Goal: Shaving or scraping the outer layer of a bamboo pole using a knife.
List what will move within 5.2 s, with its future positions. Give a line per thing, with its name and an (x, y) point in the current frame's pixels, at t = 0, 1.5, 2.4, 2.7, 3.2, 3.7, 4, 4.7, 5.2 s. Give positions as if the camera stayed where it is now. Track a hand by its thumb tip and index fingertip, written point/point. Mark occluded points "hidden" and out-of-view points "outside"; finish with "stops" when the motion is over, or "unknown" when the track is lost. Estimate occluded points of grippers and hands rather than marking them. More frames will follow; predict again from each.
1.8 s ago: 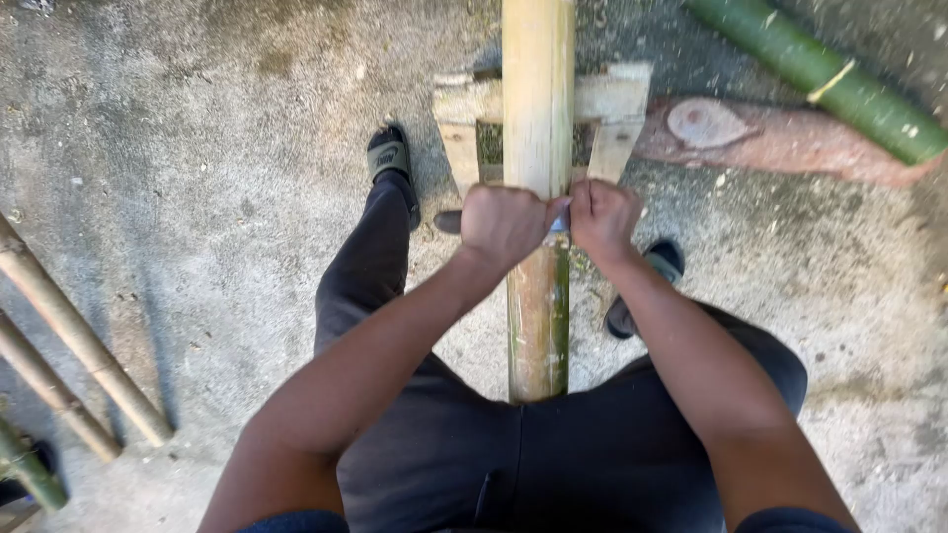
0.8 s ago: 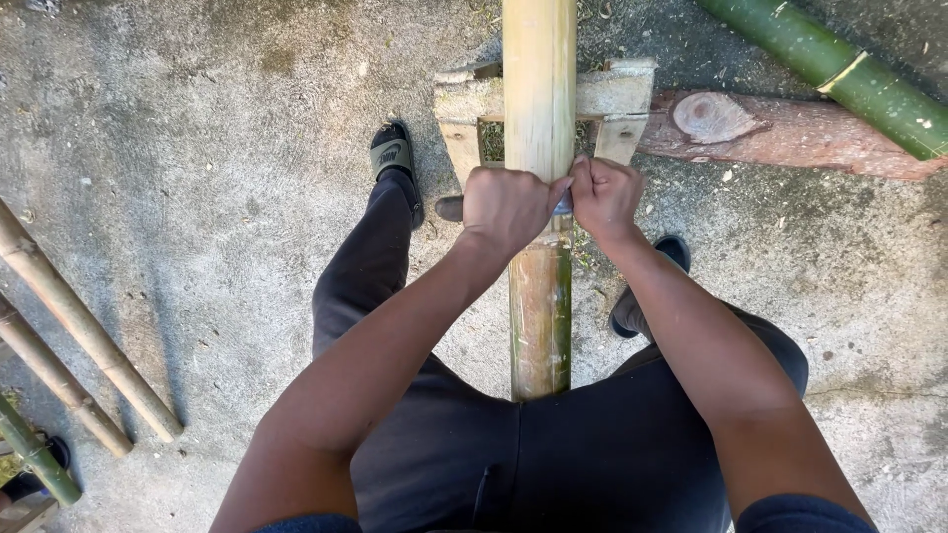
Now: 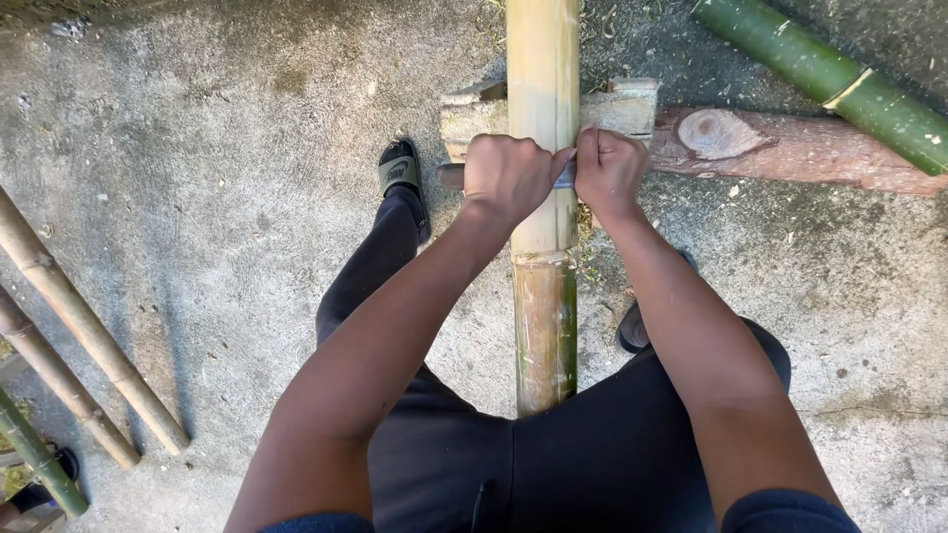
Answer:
long steel knife with dark handle: (544, 176) (541, 210) (539, 185) (538, 203) (539, 240) (532, 176) (536, 194) (534, 204) (536, 208)
left hand: (571, 154)/(524, 196) (568, 189)/(524, 229) (569, 166)/(526, 202) (565, 187)/(519, 223) (567, 227)/(519, 261) (560, 159)/(520, 195) (565, 178)/(520, 213) (562, 187)/(515, 226) (565, 189)/(519, 231)
right hand: (591, 122)/(583, 156) (582, 160)/(578, 187) (585, 131)/(581, 167) (579, 152)/(572, 183) (575, 189)/(572, 223) (575, 124)/(571, 159) (578, 144)/(569, 175) (580, 154)/(576, 191) (581, 156)/(579, 190)

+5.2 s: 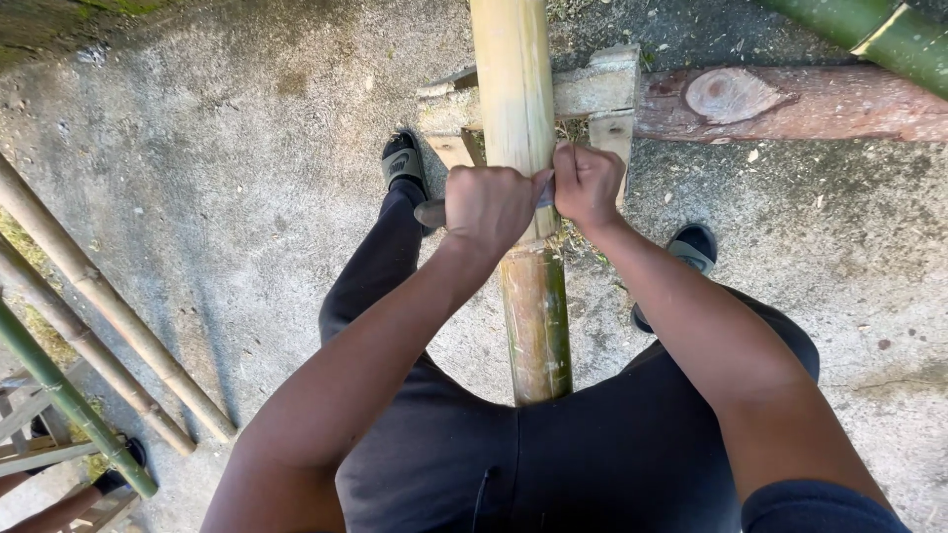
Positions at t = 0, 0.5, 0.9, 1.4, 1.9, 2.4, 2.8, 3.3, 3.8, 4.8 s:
long steel knife with dark handle: (521, 198) (513, 191) (516, 225) (508, 157) (514, 165) (518, 196) (512, 189) (517, 179) (525, 239) (528, 236)
left hand: (547, 177)/(505, 222) (538, 173)/(488, 215) (541, 208)/(497, 244) (531, 135)/(486, 176) (539, 149)/(492, 186) (540, 182)/(493, 220) (534, 172)/(488, 212) (540, 163)/(496, 200) (540, 226)/(505, 253) (548, 220)/(510, 246)
right hand: (564, 142)/(566, 176) (562, 138)/(560, 176) (560, 171)/(563, 204) (542, 91)/(550, 131) (550, 104)/(555, 141) (557, 133)/(560, 175) (555, 131)/(557, 171) (557, 118)/(560, 159) (560, 186)/(563, 220) (558, 176)/(563, 214)

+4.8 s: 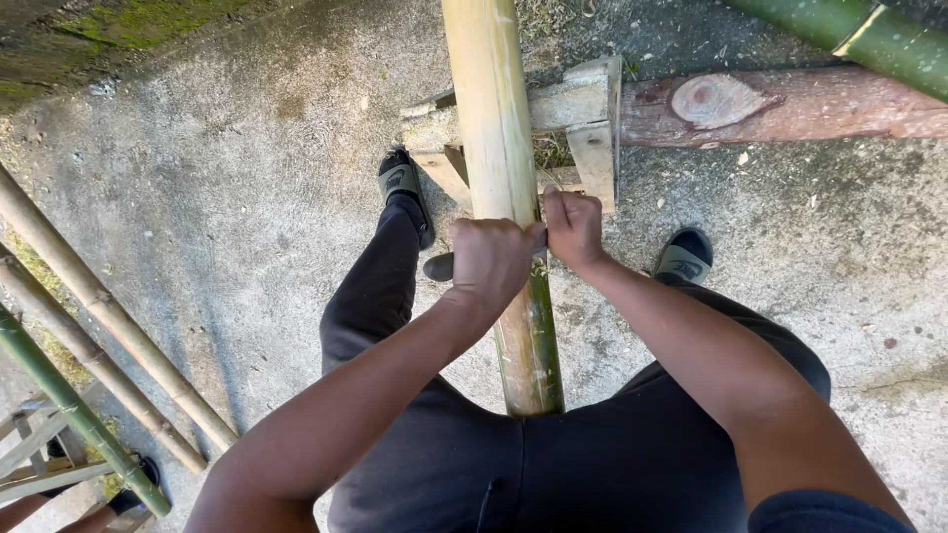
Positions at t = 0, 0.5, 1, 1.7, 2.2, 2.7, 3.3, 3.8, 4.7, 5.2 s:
long steel knife with dark handle: (518, 247) (516, 176) (512, 197) (517, 178) (511, 193) (513, 199) (508, 192) (515, 200) (518, 256) (519, 174)
left hand: (536, 231)/(499, 258) (536, 158)/(502, 191) (532, 178)/(494, 216) (533, 163)/(505, 194) (528, 177)/(495, 206) (527, 183)/(504, 209) (529, 173)/(497, 207) (512, 201)/(496, 213) (535, 236)/(507, 261) (510, 170)/(503, 187)
right hand: (548, 187)/(555, 224) (557, 115)/(559, 157) (548, 133)/(553, 172) (556, 125)/(557, 162) (547, 139)/(548, 175) (545, 144)/(546, 180) (545, 138)/(546, 174) (550, 152)/(551, 189) (551, 200)/(555, 232) (554, 117)/(551, 156)

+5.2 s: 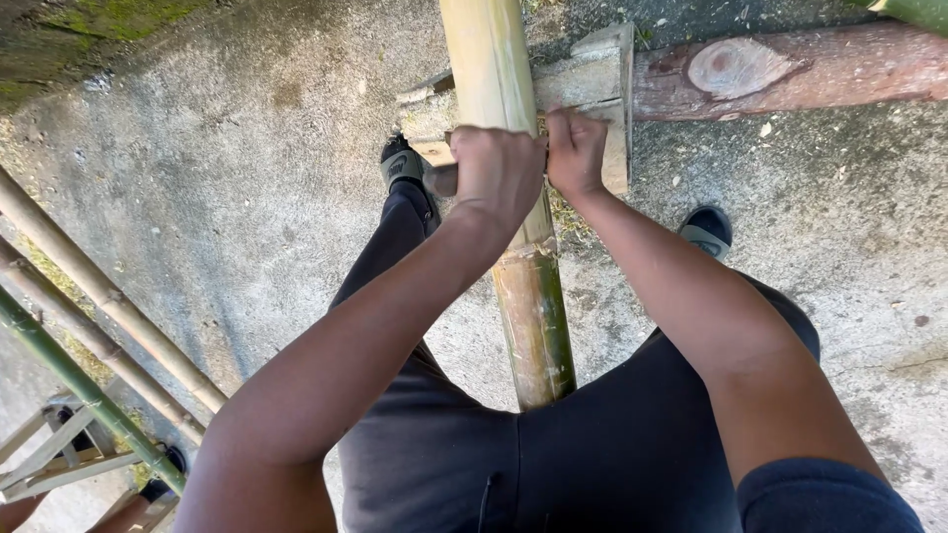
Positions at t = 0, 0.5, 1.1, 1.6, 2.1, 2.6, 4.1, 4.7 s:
long steel knife with dark handle: (518, 167) (515, 183) (517, 172) (520, 208) (527, 246) (517, 180) (517, 196) (518, 202)
left hand: (509, 163)/(501, 183) (517, 174)/(496, 192) (520, 159)/(505, 186) (515, 206)/(497, 222) (530, 233)/(507, 254) (518, 166)/(510, 183) (517, 190)/(503, 207) (522, 185)/(501, 207)
right hand: (557, 105)/(553, 147) (550, 127)/(552, 159) (553, 117)/(554, 158) (552, 151)/(554, 187) (555, 179)/(556, 214) (554, 105)/(554, 150) (555, 131)/(557, 172) (546, 131)/(548, 170)

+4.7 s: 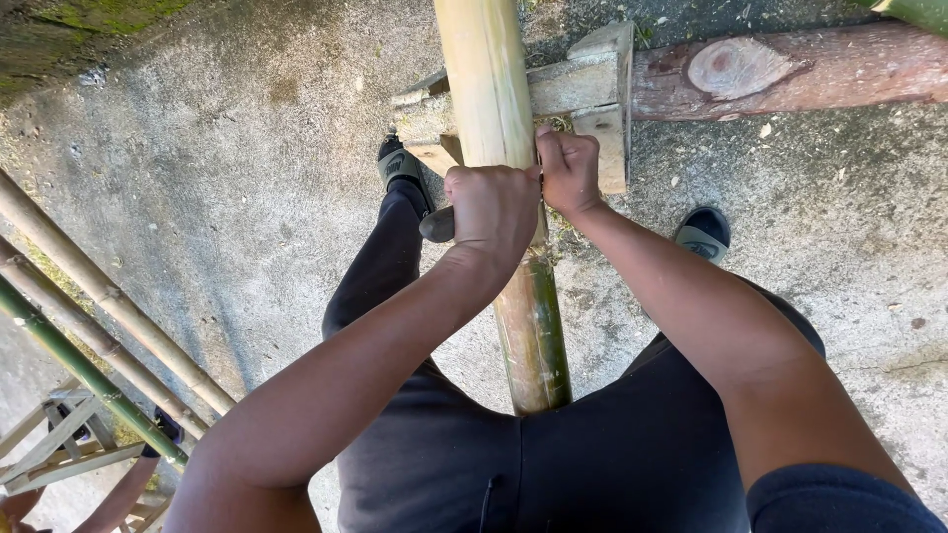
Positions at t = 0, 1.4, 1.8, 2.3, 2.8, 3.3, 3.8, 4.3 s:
long steel knife with dark handle: (515, 200) (517, 172) (516, 224) (519, 212) (513, 172) (511, 218) (503, 207) (514, 226)
left hand: (519, 183)/(498, 206) (505, 171)/(503, 181) (508, 221)/(502, 231) (512, 214)/(502, 217) (505, 169)/(501, 180) (513, 213)/(499, 230) (499, 203)/(498, 220) (509, 227)/(504, 234)
right hand: (544, 127)/(546, 167) (547, 99)/(545, 145) (542, 159)/(548, 194) (544, 141)/(548, 181) (542, 96)/(538, 133) (537, 148)/(537, 183) (537, 140)/(538, 181) (536, 156)/(539, 194)

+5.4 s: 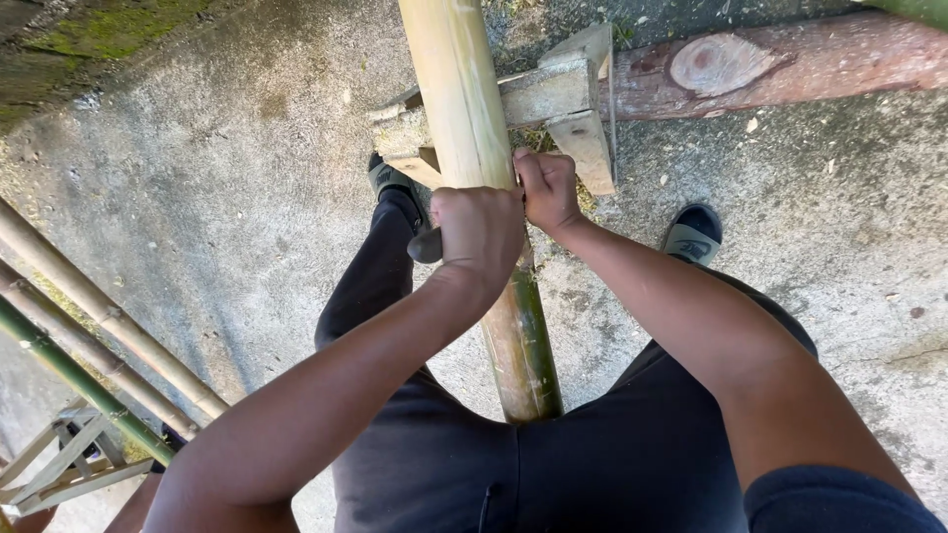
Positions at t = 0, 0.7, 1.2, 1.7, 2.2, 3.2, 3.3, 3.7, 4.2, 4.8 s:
long steel knife with dark handle: (499, 219) (499, 186) (496, 222) (500, 215) (683, 51) (677, 36) (677, 37) (651, 58) (542, 105) (505, 239)
left hand: (498, 227)/(487, 229) (478, 192)/(483, 202) (488, 224)/(477, 228) (496, 227)/(484, 228) (540, 248)/(522, 203) (516, 252)/(519, 246) (529, 272)/(530, 276) (517, 251)/(516, 228) (531, 301)/(509, 300) (508, 217)/(469, 259)
right hand: (520, 151)/(525, 178) (520, 117)/(523, 157) (511, 150)/(513, 185) (523, 150)/(525, 189) (666, 146)/(648, 201) (691, 73)/(675, 135) (689, 75)/(675, 137) (673, 83)/(667, 142) (596, 133)/(602, 185) (546, 189)/(556, 227)

